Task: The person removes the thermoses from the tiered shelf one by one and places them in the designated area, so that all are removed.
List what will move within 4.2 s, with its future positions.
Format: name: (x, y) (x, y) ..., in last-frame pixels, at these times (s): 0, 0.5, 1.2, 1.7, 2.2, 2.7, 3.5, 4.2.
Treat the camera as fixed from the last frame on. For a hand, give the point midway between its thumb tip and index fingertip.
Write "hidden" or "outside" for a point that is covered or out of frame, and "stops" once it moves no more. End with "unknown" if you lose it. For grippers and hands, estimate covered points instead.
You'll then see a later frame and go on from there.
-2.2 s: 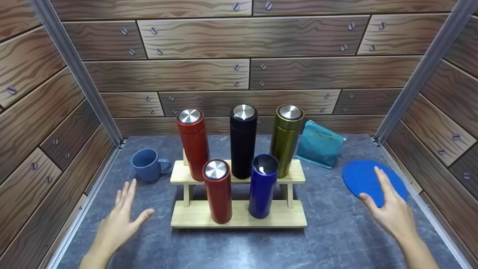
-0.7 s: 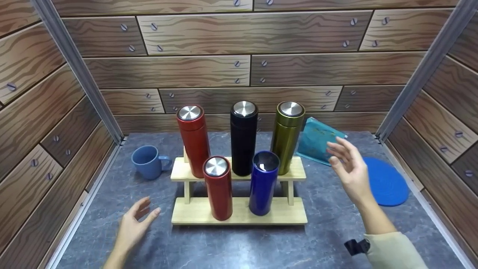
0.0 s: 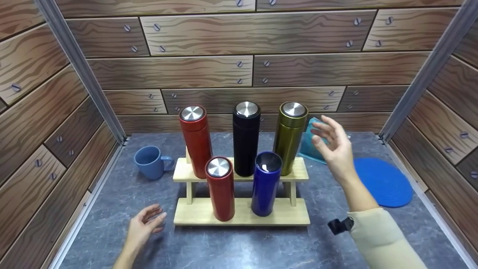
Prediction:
olive-gold thermos: (288, 139) (288, 139) (292, 141) (315, 145) (335, 153) (345, 155) (340, 176) (328, 185)
left hand: (172, 210) (177, 214) (184, 216) stops
right hand: (321, 131) (306, 117) (304, 121) (330, 124) (358, 133) (374, 138) (356, 158) (343, 171)

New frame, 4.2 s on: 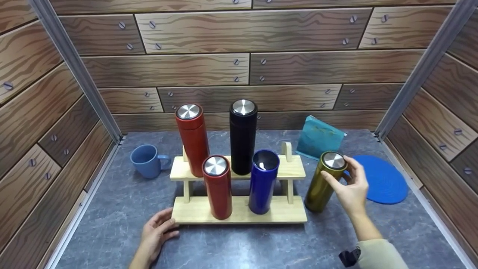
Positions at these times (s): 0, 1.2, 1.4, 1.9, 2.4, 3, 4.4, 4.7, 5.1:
right hand: (339, 168) (348, 167) (350, 163) (337, 149) (313, 136) (284, 123) (254, 119) (252, 120) (258, 118)

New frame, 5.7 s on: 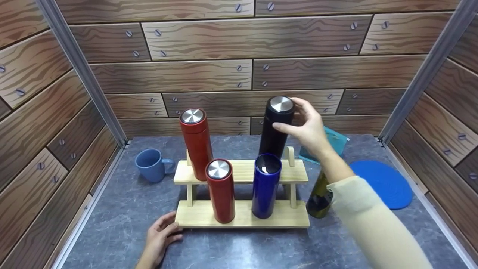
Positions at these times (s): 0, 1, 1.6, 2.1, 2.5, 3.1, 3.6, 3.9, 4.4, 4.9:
black thermos: (275, 134) (306, 150) (317, 166) (326, 183) (335, 193) (354, 198) (357, 192) (354, 190) stops
right hand: (287, 117) (320, 129) (333, 146) (343, 165) (356, 178) (374, 185) (374, 181) (371, 179) stops

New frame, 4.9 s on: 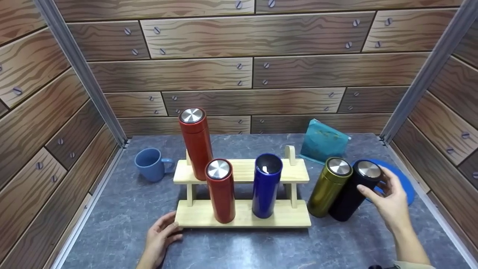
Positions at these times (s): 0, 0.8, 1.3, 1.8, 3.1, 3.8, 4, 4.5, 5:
right hand: (371, 178) (375, 162) (337, 150) (306, 145) (233, 131) (210, 124) (206, 123) (199, 123) (204, 123)

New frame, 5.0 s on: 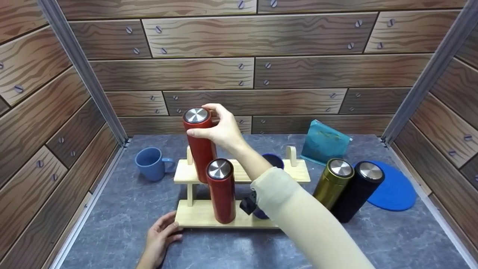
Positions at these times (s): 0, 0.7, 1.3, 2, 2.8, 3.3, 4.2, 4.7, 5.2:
red thermos: (202, 146) (230, 140) (255, 139) (281, 137) (304, 152) (319, 165) (333, 194) (358, 207) (383, 211)
right hand: (205, 123) (235, 116) (262, 115) (292, 116) (318, 128) (333, 144) (351, 177) (380, 189) (405, 195)

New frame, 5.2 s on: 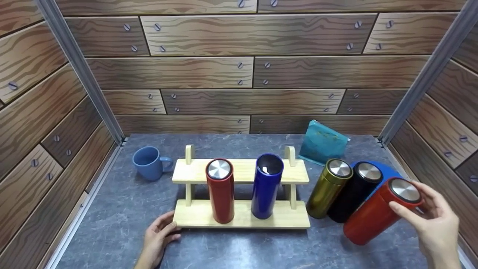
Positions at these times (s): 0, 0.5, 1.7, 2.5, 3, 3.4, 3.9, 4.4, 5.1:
red thermos: (382, 211) (388, 207) (380, 198) stops
right hand: (403, 195) (408, 190) (397, 182) (409, 192) (405, 205) (372, 209) (330, 202) (302, 189) (278, 177)

